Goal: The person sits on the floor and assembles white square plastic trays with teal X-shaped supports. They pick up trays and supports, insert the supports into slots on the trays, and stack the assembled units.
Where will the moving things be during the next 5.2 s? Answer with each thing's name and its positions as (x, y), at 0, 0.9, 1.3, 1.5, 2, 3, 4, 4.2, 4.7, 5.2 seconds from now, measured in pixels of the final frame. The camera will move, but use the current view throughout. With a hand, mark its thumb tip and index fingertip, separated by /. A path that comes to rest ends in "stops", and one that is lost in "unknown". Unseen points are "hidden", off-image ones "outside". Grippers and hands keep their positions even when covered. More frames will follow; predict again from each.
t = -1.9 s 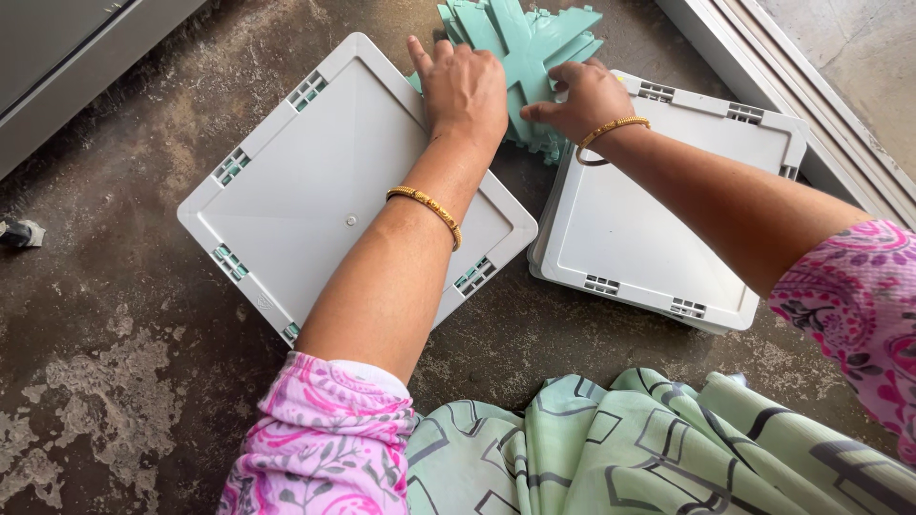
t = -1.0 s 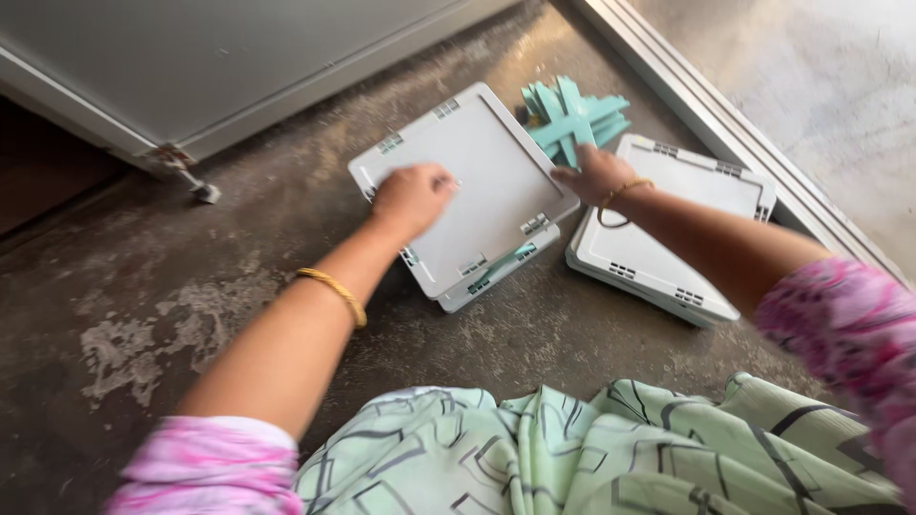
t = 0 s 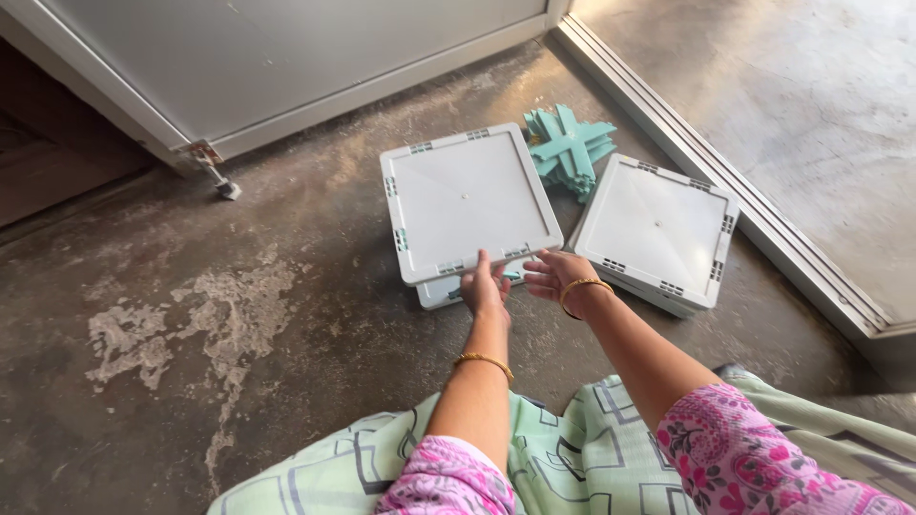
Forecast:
white square plastic tray: (468, 200) (494, 216) (488, 224) (497, 230) (499, 245) (496, 252) (516, 257) (510, 253) (513, 251) (519, 250)
white square plastic tray: (469, 236) (419, 296) (399, 267) (404, 267) (412, 279) (413, 293) (424, 306) (421, 303) (409, 305) (411, 303)
teal X-shaped support: hidden (442, 256) (444, 235) (448, 233) (454, 238) (451, 249) (468, 259) stops
teal X-shaped support: hidden (387, 225) (394, 214) (406, 217) (411, 222) (399, 234) (414, 240) stops
teal X-shaped support: hidden (470, 263) (454, 265) (464, 273) hidden hidden (467, 308) stops
left hand: (480, 251)/(485, 262) (480, 172)/(462, 192) (504, 194)/(481, 197) (507, 203)/(482, 194) (522, 213)/(506, 215) (521, 219)/(496, 224) (472, 190)/(469, 196) (477, 188)/(468, 198) (486, 191)/(463, 213) (479, 192)/(460, 212)
right hand: (544, 252)/(535, 253) (529, 211)/(527, 205) (527, 225)/(531, 218) (527, 232)/(533, 223) (522, 230)/(529, 210) (523, 225)/(526, 219) (496, 214)/(481, 190) (495, 216)/(479, 189) (494, 217)/(483, 186) (497, 228)/(496, 202)

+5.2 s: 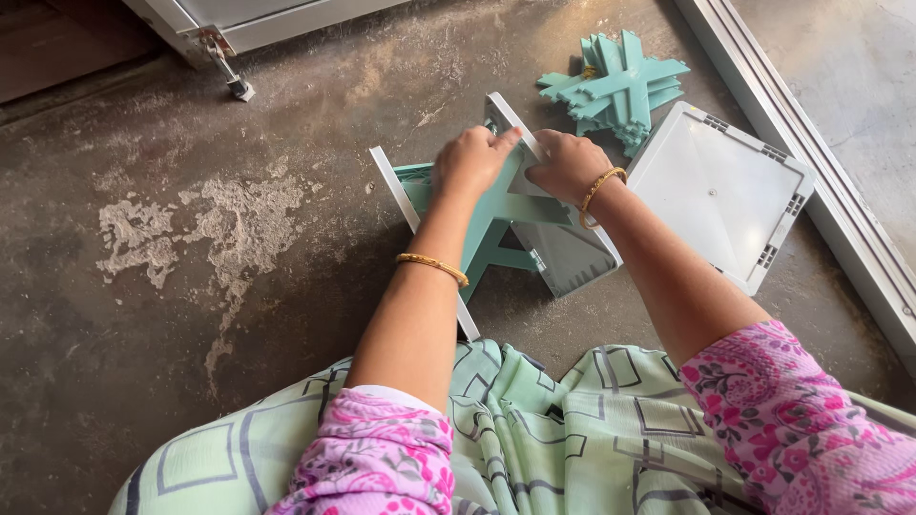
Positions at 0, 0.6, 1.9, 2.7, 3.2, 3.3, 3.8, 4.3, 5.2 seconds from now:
white square plastic tray: (552, 205) (551, 204) (549, 122) (539, 159) stops
white square plastic tray: (424, 243) (434, 262) (425, 161) (415, 174) stops
teal X-shaped support: (490, 205) (491, 194) (517, 214) (506, 254) stops
teal X-shaped support: (429, 172) (461, 159) (484, 70) (480, 136) (474, 136) (471, 136) (477, 130) (476, 135) (473, 147)
teal X-shaped support: (485, 253) (489, 252) (460, 97) (450, 114) stops
left hand: (521, 130)/(493, 149) (455, 167)/(406, 122) (391, 156)/(428, 180) (441, 122)/(427, 115) (501, 109)/(488, 84) (501, 107)/(493, 85) (512, 117)/(512, 62) (507, 125)/(512, 67) (526, 130)/(499, 95)
right hand: (533, 176)/(537, 144) (521, 166)/(546, 115) (562, 205)/(586, 177) (584, 130)/(590, 130) (517, 121)/(545, 94) (520, 117)/(541, 89) (531, 120)/(531, 80) (533, 128)/(527, 81) (523, 103)/(512, 94)

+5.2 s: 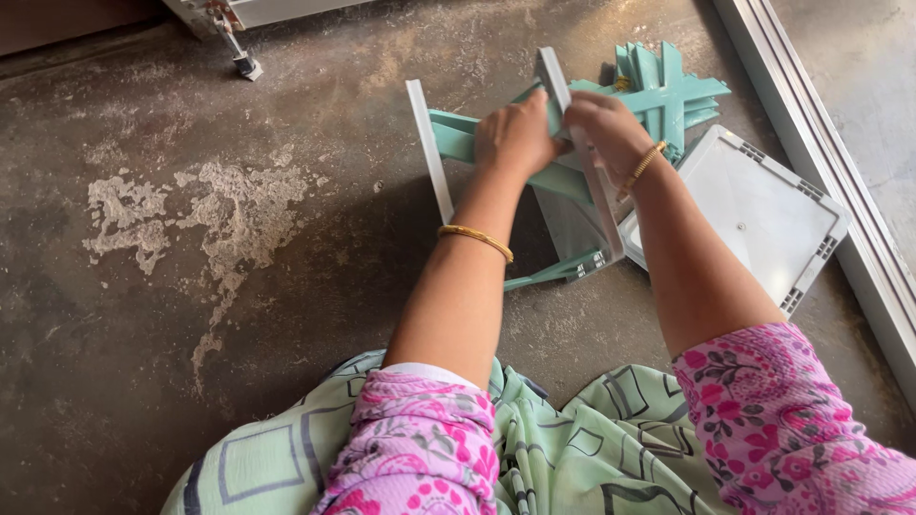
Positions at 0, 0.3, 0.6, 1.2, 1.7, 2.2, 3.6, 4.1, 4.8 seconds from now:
white square plastic tray: (575, 172) (579, 175) (578, 174) (573, 175) (580, 173) (587, 185) (592, 173) (566, 171) (625, 77)
white square plastic tray: (437, 179) (437, 179) (437, 179) (437, 179) (437, 179) (437, 179) (429, 158) (414, 150) (461, 59)
teal X-shaped support: (532, 278) (532, 278) (532, 278) (532, 278) (532, 278) (532, 278) (509, 266) (474, 236) (548, 166)
teal X-shaped support: (508, 157) (514, 155) (511, 156) (511, 157) (509, 162) (513, 174) (501, 149) (454, 134) (525, 97)
teal X-shaped support: (484, 126) (484, 126) (484, 126) (484, 126) (484, 126) (484, 126) (508, 111) (481, 100) outside
left hand: (568, 146)/(543, 104) (554, 119)/(551, 118) (556, 116)/(553, 95) (546, 114)/(546, 109) (542, 125)/(540, 116) (574, 184)/(577, 163) (584, 228)/(579, 187) (414, 121)/(359, 116) (468, 141)/(463, 141)
right hand: (568, 116)/(555, 103) (556, 85)/(574, 75) (554, 81)/(566, 75) (559, 80)/(570, 61) (558, 82)/(570, 64) (590, 166)/(606, 192) (625, 175)/(635, 154) (592, 183)/(602, 158) (620, 175)/(649, 130)

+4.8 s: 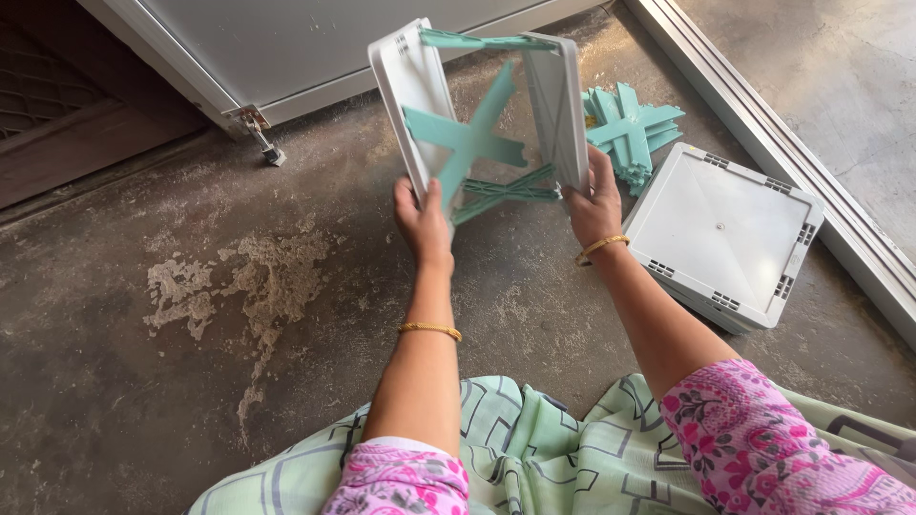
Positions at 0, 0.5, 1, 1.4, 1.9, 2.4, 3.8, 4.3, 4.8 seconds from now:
white square plastic tray: (555, 114) (572, 146) (565, 185) (568, 187) (549, 183) (548, 175) (536, 188) (543, 186) (564, 190)
white square plastic tray: (415, 122) (454, 163) (454, 207) (436, 191) (436, 191) (436, 191) (436, 191) (408, 192) (392, 215)
teal X-shaped support: (504, 192) (511, 235) (505, 242) (490, 234) (490, 234) (490, 234) (490, 234) (452, 234) (437, 238)
teal X-shaped support: (469, 140) (501, 204) (501, 251) (500, 254) hidden hidden hidden hidden (453, 266)
teal X-shaped support: (479, 42) (513, 93) (517, 168) (521, 168) (491, 175) (492, 178) (483, 188) (476, 191) (457, 188)
left hand: (434, 182)/(431, 184) (473, 244)/(458, 234) (459, 295)/(455, 279) (440, 163)/(435, 142) (528, 121)/(521, 131) (545, 100)/(521, 141) (524, 181)/(529, 173) (518, 202)/(536, 184) (493, 194)/(516, 167)
right hand: (566, 189)/(581, 150) (566, 215)/(589, 188) (563, 216)/(601, 178) (579, 155)/(599, 143) (536, 134)/(547, 126) (539, 126)/(547, 107) (547, 214)/(544, 164) (582, 208)/(563, 157) (610, 195)/(604, 161)

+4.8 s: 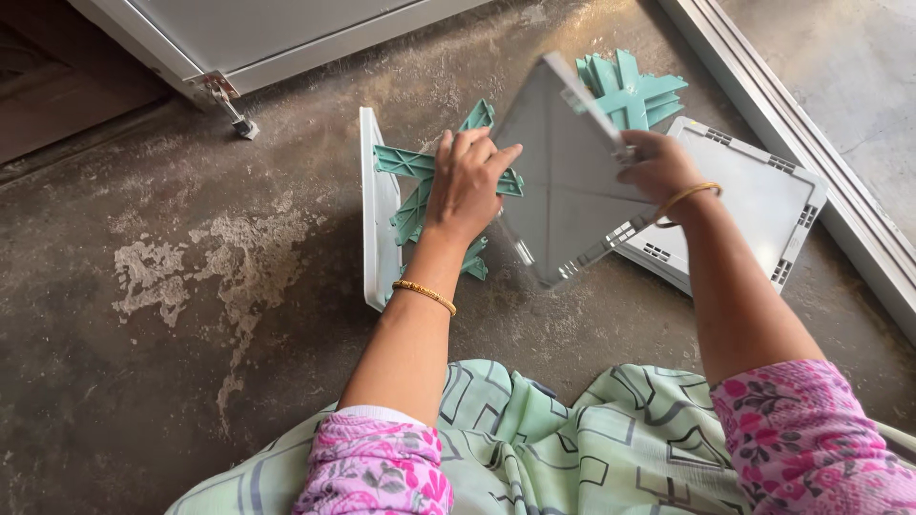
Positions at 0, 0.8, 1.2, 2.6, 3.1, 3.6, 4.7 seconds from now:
white square plastic tray: (570, 172) (732, 170) (712, 213) (695, 214) stops
white square plastic tray: (378, 210) (376, 185) (396, 202) (589, 55) (569, 57) (579, 58) (503, 166)
teal X-shaped support: (429, 226) (432, 217) (453, 230) hidden hidden hidden (526, 221)
teal X-shaped support: (447, 257) (453, 249) (461, 255) hidden hidden hidden (534, 257)
teal X-shaped support: (451, 169) (435, 135) (446, 138) (603, 124) (598, 134) (604, 132) (576, 156)
teal X-shaped support: (631, 96) (672, 89) (686, 91) (693, 58) (686, 62) (611, 82) (609, 95)
left hand: (492, 177)/(518, 148) (492, 131)/(496, 101) (500, 149)/(500, 118) (627, 159)/(663, 118) (642, 195)/(683, 128) (632, 174)/(673, 131) (517, 151)/(516, 102)
right hand: (619, 177)/(614, 138) (799, 206)/(774, 193) (753, 287)/(719, 260) (712, 98)/(729, 88) (696, 100)/(705, 77) (639, 102)/(636, 80) (535, 148)/(532, 103)

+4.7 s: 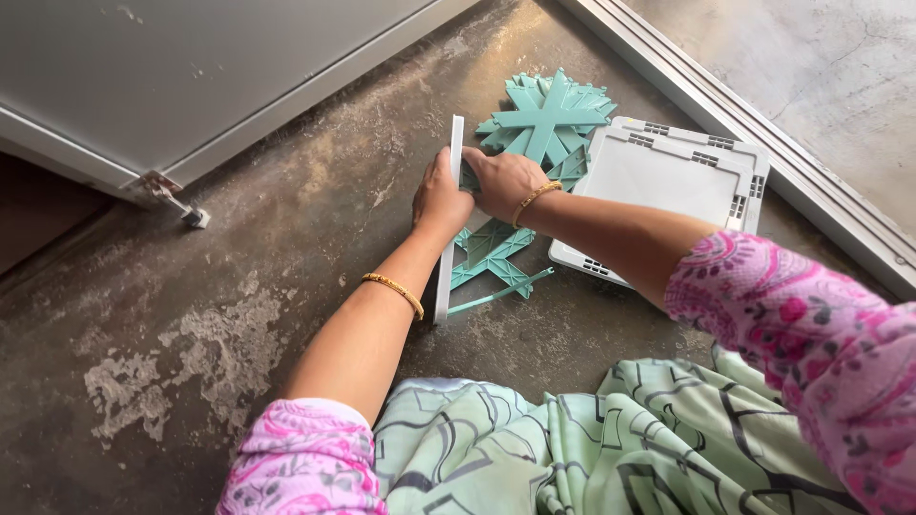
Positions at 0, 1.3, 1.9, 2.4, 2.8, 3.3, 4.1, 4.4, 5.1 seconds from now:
white square plastic tray: (445, 222) (426, 214) (438, 208) (435, 207) (432, 207) (430, 203) (435, 203) (448, 216) (473, 208)
teal X-shaped support: (487, 259) (478, 245) (475, 230) (469, 228) (471, 232) (478, 237) (479, 287) (500, 306) (516, 302)
teal X-shaped support: (501, 293) (490, 282) (495, 269) (489, 268) (489, 272) (490, 276) (476, 246) (500, 241) (524, 225)
teal X-shaped support: (515, 193) (576, 145) (579, 97) (563, 101) stops
left hand: (462, 195)/(450, 149) (426, 183)/(410, 144) (442, 177)/(439, 127) (445, 180)/(436, 124) (442, 183)/(434, 124) (444, 179)/(433, 121) (400, 120)/(425, 135) (434, 158)/(429, 184) (481, 137)/(465, 172)
right hand: (475, 192)/(463, 150) (512, 157)/(512, 126) (559, 149)/(542, 148) unknown

